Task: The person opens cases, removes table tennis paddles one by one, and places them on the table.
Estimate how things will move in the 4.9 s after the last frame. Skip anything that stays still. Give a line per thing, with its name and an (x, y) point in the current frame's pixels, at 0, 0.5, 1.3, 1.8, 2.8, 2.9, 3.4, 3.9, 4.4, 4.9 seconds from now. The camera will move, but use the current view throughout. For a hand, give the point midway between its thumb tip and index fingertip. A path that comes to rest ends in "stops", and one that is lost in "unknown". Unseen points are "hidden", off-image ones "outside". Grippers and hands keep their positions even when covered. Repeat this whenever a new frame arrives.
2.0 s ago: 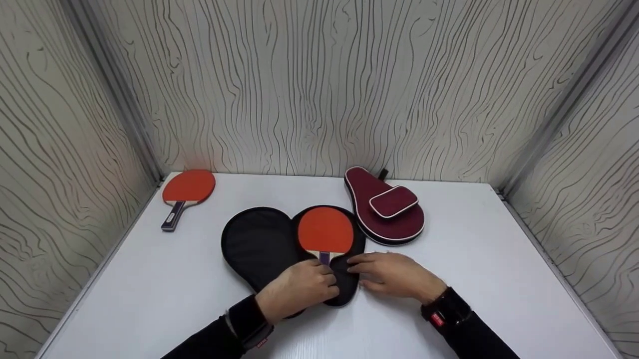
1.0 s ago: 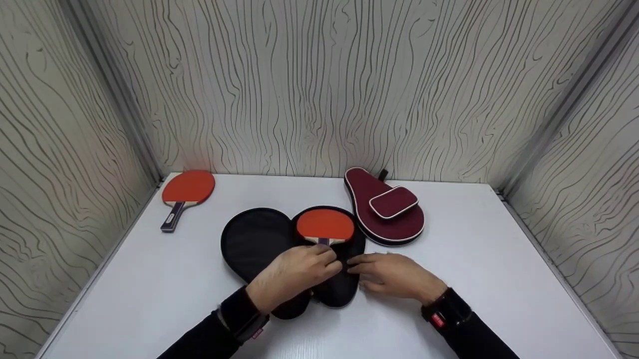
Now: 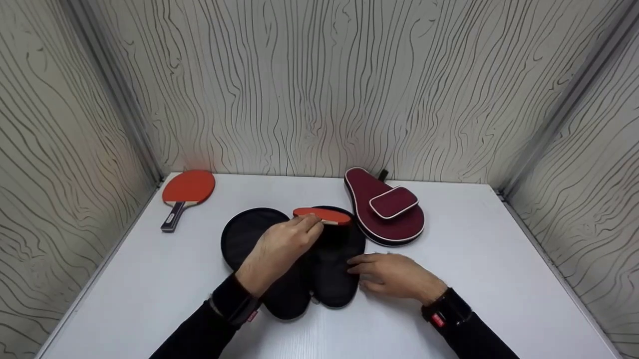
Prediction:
red table tennis paddle: (323, 217) (315, 210) (279, 188) (260, 185) (238, 186) (238, 185) (237, 186) (238, 187) stops
left hand: (319, 234) (308, 224) (273, 205) (256, 200) (237, 203) (237, 203) (240, 212) (241, 218) (238, 223) (229, 231)

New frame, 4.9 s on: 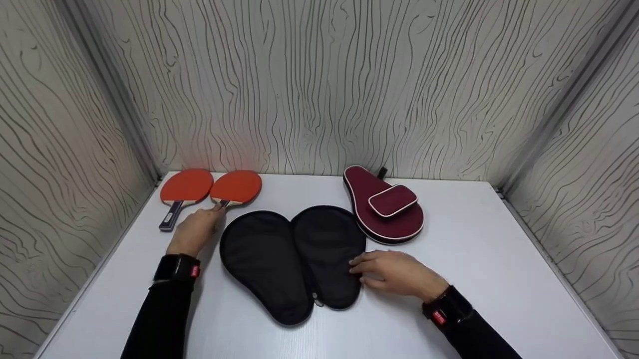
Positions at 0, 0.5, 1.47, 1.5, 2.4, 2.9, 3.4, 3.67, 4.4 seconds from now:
black paddle case: (297, 261) (297, 261) (296, 261) (296, 261) (302, 262) (310, 261) (313, 260) (315, 259) (316, 268)
left hand: (228, 230) (229, 219) (246, 225) (246, 224) (266, 204) (282, 212) (299, 227) (303, 229) (312, 248)

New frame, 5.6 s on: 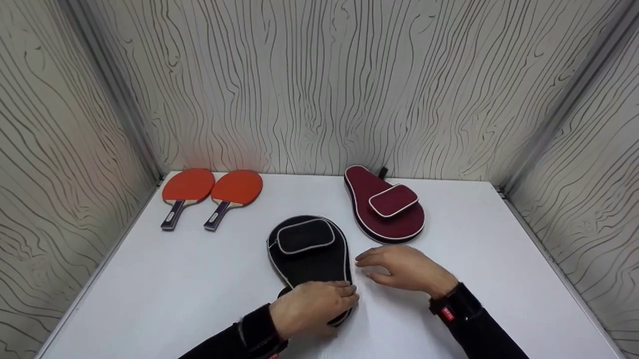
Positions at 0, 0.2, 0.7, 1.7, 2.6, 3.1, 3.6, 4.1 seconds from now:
black paddle case: (312, 265) (311, 263) (302, 241) (296, 223) (290, 205) stops
left hand: (355, 326) (352, 319) (336, 288) (305, 275) (293, 245) (293, 244) (294, 246) (298, 247)
right hand: (370, 278) (371, 277) (374, 274) (375, 275) (378, 256) (405, 215) (409, 208) (405, 216)

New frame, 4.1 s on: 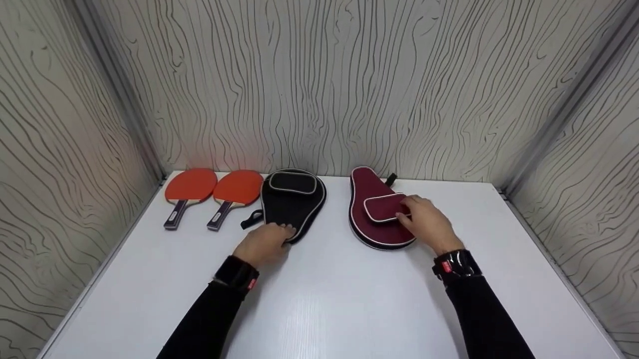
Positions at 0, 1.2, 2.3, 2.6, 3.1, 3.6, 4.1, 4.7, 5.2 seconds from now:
maroon paddle case: (380, 209) (357, 232) (358, 232) (359, 232) (359, 232) (363, 231) (366, 226) stops
left hand: (300, 247) (339, 235) (366, 239) (366, 239) (367, 240) (371, 240) (374, 235) stops
right hand: (407, 217) (386, 241) (398, 233) (405, 249) (405, 266) (412, 263) (414, 266) (409, 275) (405, 278)

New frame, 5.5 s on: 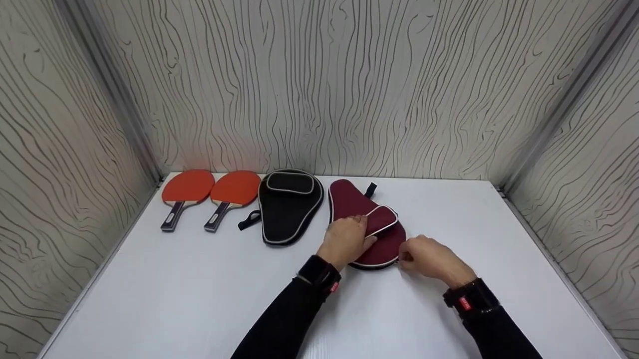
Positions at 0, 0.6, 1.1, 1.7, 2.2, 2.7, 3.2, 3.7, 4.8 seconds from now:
maroon paddle case: (366, 225) (374, 232) (385, 244) (386, 244) (386, 243) (384, 238) (382, 232) (378, 224) (377, 219)
left hand: (377, 235) (386, 247) (402, 256) (382, 257) (379, 254) (379, 249) unknown
right hand: (412, 275) (432, 266) (443, 253) (441, 253) (442, 252) (442, 252) (441, 252) (439, 252) (414, 260)

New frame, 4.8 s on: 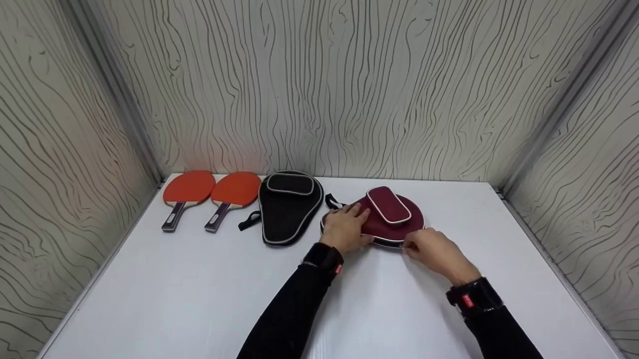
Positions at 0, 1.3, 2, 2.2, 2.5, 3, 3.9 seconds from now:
maroon paddle case: (376, 219) (373, 239) (371, 256) (371, 255) (369, 251) (366, 241) (366, 233)
left hand: (378, 232) (385, 266) (401, 291) (401, 290) (399, 285) (397, 272) unknown

